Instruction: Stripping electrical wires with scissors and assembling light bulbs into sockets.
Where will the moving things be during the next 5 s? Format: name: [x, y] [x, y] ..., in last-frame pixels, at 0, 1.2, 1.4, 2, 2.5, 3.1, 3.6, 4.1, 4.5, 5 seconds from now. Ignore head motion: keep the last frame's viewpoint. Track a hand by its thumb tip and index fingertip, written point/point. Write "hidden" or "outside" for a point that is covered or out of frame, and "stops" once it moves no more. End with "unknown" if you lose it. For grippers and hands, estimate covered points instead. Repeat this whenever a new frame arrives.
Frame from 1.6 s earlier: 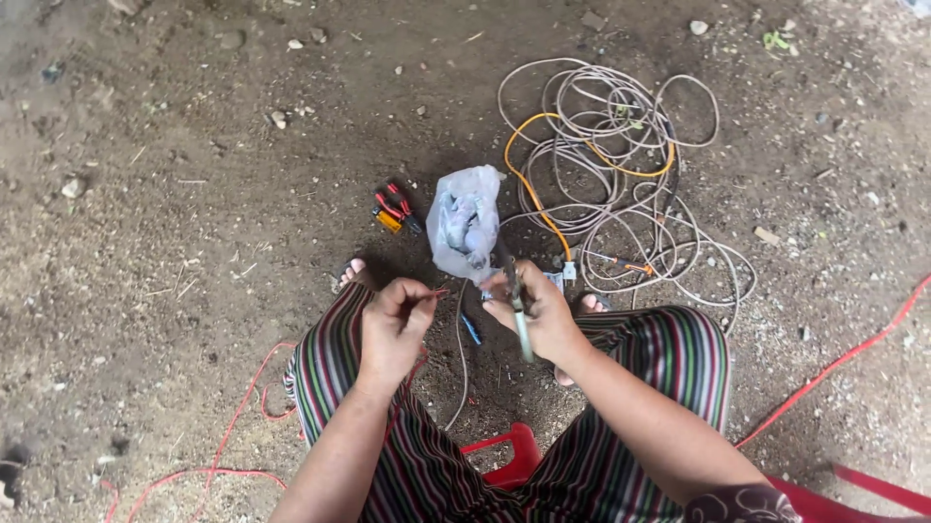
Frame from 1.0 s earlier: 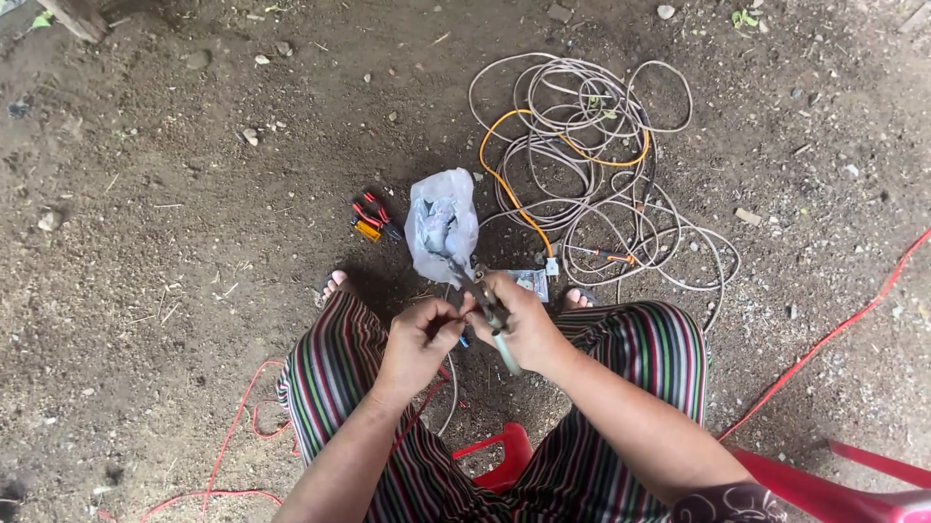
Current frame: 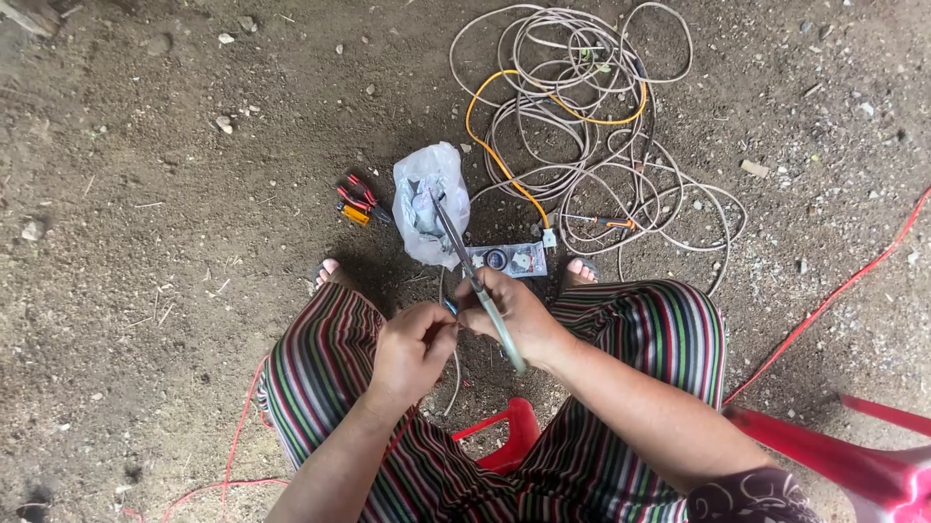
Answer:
large scissors with pale green handles: [476, 280] [468, 292] [473, 283] [466, 272] [472, 301] [460, 349] [463, 348] [465, 345] stops
thin red electrical wire: [239, 424] [224, 437] [221, 434] [220, 435] [153, 488] outside outside outside outside outside
left hand: [449, 324]/[452, 325] [446, 327]/[448, 331] [445, 322]/[449, 334] [444, 332]/[444, 336] [396, 328]/[397, 327] [346, 341]/[339, 337] [341, 349]/[333, 343] [348, 342]/[336, 335] [338, 334]/[338, 330] [341, 329]/[341, 323]
right hand: [465, 320]/[459, 300] [459, 321]/[452, 295] [461, 323]/[460, 297] [463, 321]/[455, 308] [460, 327]/[458, 315] [456, 381]/[466, 361] [458, 377]/[466, 354] [461, 379]/[468, 343] [472, 367]/[486, 342] [470, 389]/[476, 338]

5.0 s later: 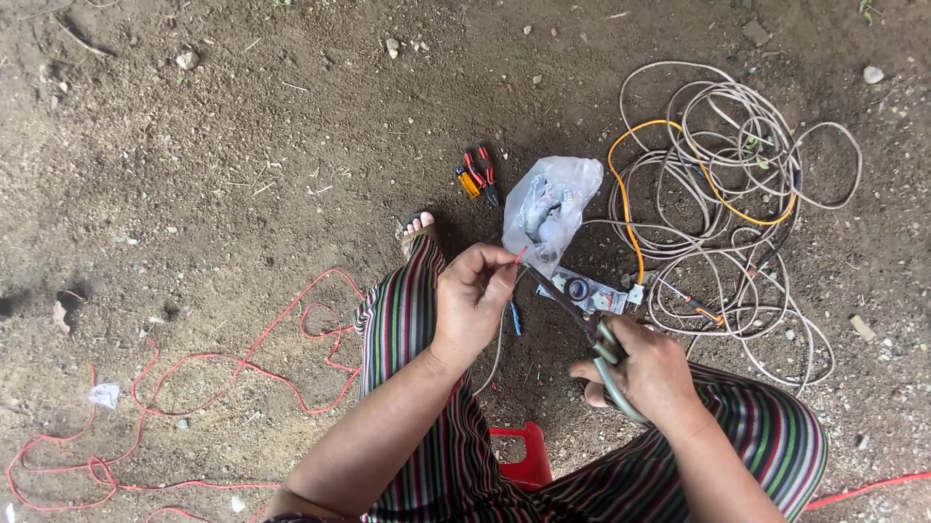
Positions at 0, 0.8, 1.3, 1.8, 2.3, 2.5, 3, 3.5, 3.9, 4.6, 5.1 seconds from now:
large scissors with pale green handles: [594, 336] [588, 332] [590, 337] [590, 336] [593, 340] [597, 341] [608, 337] [604, 340] [601, 339] [610, 330] [614, 334]
thin red electrical wire: [242, 360] [242, 360] [245, 360] [244, 360] [245, 360] [247, 360] [251, 358] [254, 357] stops
left hand: [509, 267]/[512, 262] [510, 269]/[514, 269] [510, 271]/[514, 270] [513, 270]/[513, 273] [512, 269]/[515, 277] [515, 272]/[518, 283] [515, 294]/[523, 298] [521, 281]/[518, 278] [519, 274]/[520, 282] [522, 293]/[526, 295] [524, 318]/[526, 321]
right hand: [575, 378]/[599, 335] [570, 373]/[593, 343] [570, 373]/[592, 356] [572, 372]/[595, 356] [571, 372]/[595, 356] [586, 359]/[602, 350] [595, 368]/[620, 343] [592, 366]/[610, 351] [582, 375]/[605, 356] [598, 361]/[635, 335] [605, 376]/[642, 332]

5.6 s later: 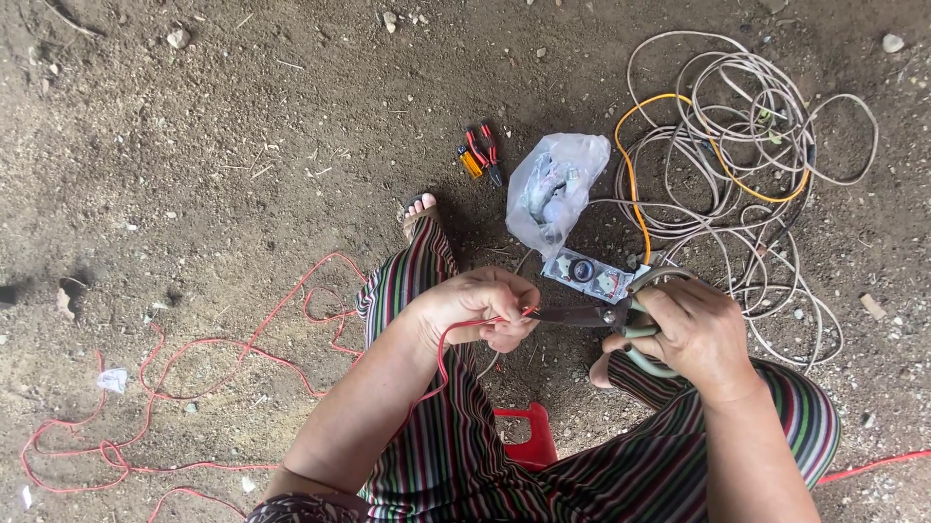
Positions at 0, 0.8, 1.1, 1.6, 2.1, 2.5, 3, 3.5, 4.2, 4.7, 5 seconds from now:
large scissors with pale green handles: [612, 317] [655, 265] [647, 250] [648, 245] [658, 238] [611, 284] [589, 311] [589, 313] [590, 310] [593, 305] [595, 304]
left hand: [512, 314]/[515, 316] [561, 289]/[559, 281] [565, 291]/[563, 281] [563, 288]/[565, 278] [568, 276]/[568, 271] [538, 238]/[534, 234] [514, 234]/[509, 229] [517, 239]/[509, 236] [516, 240]/[516, 243] [514, 240]/[515, 255] [511, 248]/[513, 251]
right hand: [604, 351]/[641, 304] [594, 288]/[614, 263] [587, 278]/[610, 253] [589, 273]/[606, 256] [586, 272]/[601, 256] [589, 298]/[590, 284] [571, 347]/[592, 332] [565, 357]/[589, 341] [575, 341]/[603, 330] [575, 344]/[612, 318] [579, 335]/[614, 318]

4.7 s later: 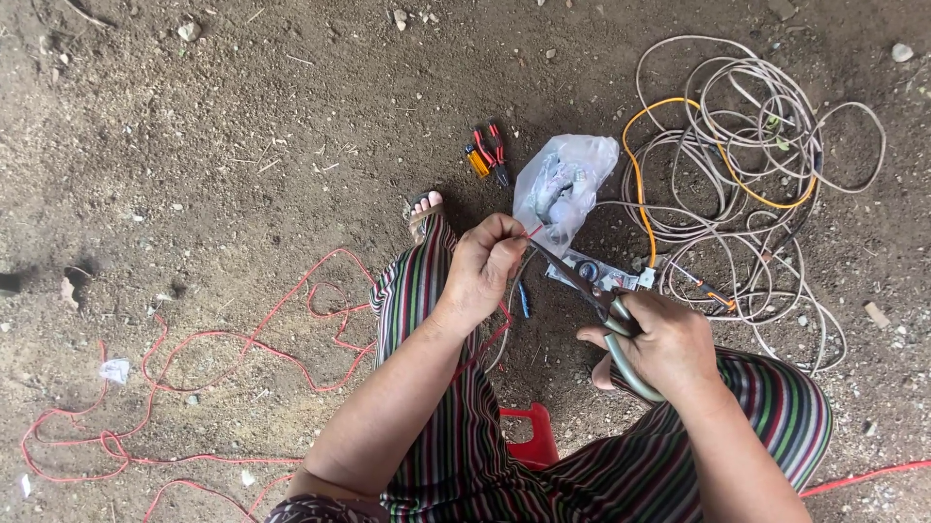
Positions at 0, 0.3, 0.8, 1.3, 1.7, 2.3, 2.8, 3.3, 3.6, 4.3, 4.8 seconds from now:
large scissors with pale green handles: [601, 305] [602, 304] [611, 307] [612, 308] [662, 279] [634, 264] [622, 264] [612, 252] [611, 245] [629, 227] [636, 213]
thin red electrical wire: [250, 338] [252, 337] [255, 338] [255, 339] [251, 339] [249, 347] [247, 350] [193, 381] [167, 393] [200, 361] [238, 346]
left hand: [523, 239]/[524, 254] [520, 247]/[522, 250] [517, 262]/[522, 263] [515, 266]/[520, 266] [504, 231]/[506, 232] [562, 255]/[564, 255] [561, 249]/[560, 247] [567, 253]/[566, 243] [553, 257]/[556, 252] [562, 252]/[566, 249] [569, 256]/[577, 258]
right hand: [583, 343]/[619, 318] [586, 335]/[621, 318] [604, 336]/[633, 318] [604, 338]/[633, 319] [639, 316]/[655, 312] [594, 261]/[607, 240] [585, 255]/[600, 235] [577, 252]/[594, 233] [571, 266]/[586, 237] [586, 239]/[598, 221] [589, 249]/[591, 230]

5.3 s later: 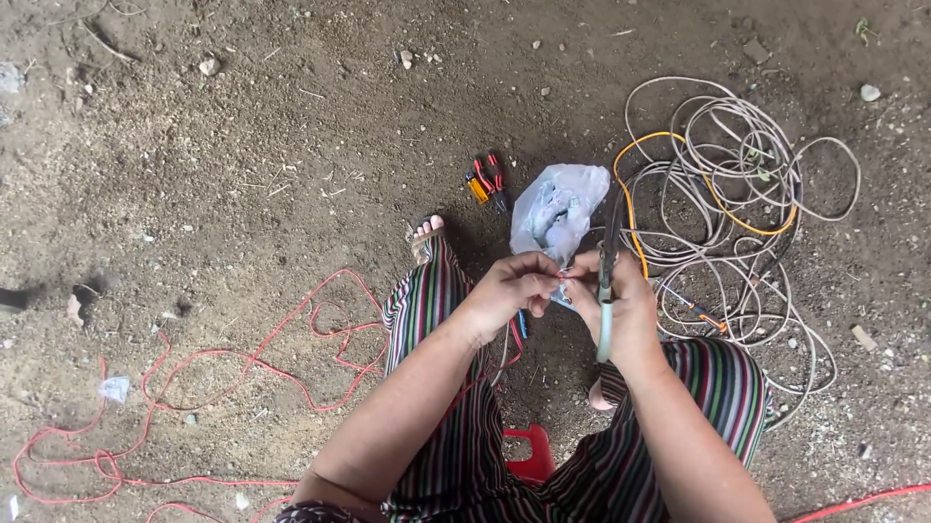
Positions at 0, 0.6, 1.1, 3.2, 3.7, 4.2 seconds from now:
large scissors with pale green handles: [605, 283] [623, 248] [592, 260] hidden hidden [616, 248]
thin red electrical wire: [252, 357] [233, 364] [196, 385] hidden hidden [247, 372]
left hand: [554, 283]/[557, 279] [554, 286]/[560, 283] [538, 300]/[540, 293] unknown
right hand: [573, 283]/[587, 262] [577, 281]/[580, 262] [557, 293]/[557, 264] unknown

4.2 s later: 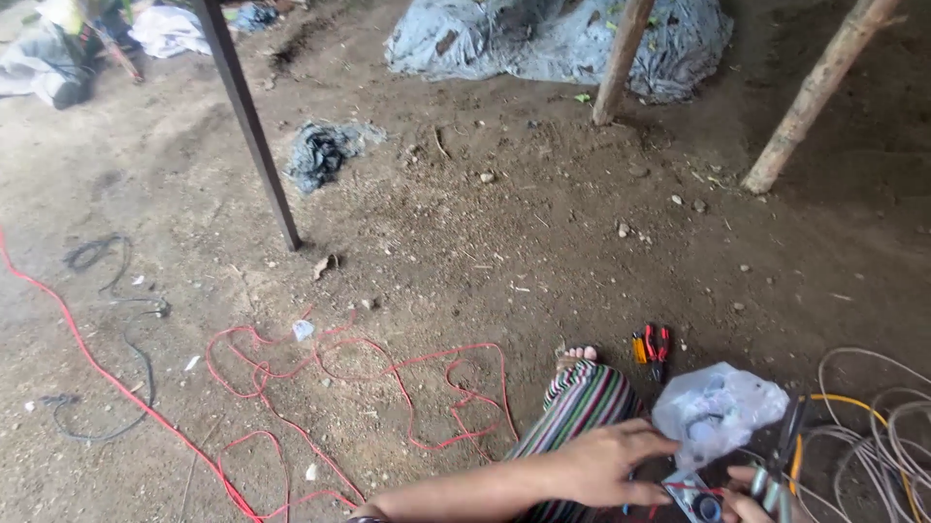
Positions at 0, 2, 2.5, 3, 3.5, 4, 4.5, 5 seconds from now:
large scissors with pale green handles: [774, 472] outside [850, 512] outside [841, 508] [853, 398] [875, 343] [845, 359]
thin red electrical wire: [393, 366] [400, 365] [401, 362] [418, 365] [437, 412] [449, 352] stops
large white LED bulb with black socket: hidden hidden hidden [119, 312] [425, 247] [662, 263] [699, 282] [683, 308]
right hand: [733, 501]/[732, 473] outside/[789, 515] outside/[808, 510] outside/[816, 514] outside/[813, 504] [770, 382]/[787, 367] [801, 347]/[818, 336] [775, 361]/[801, 337]

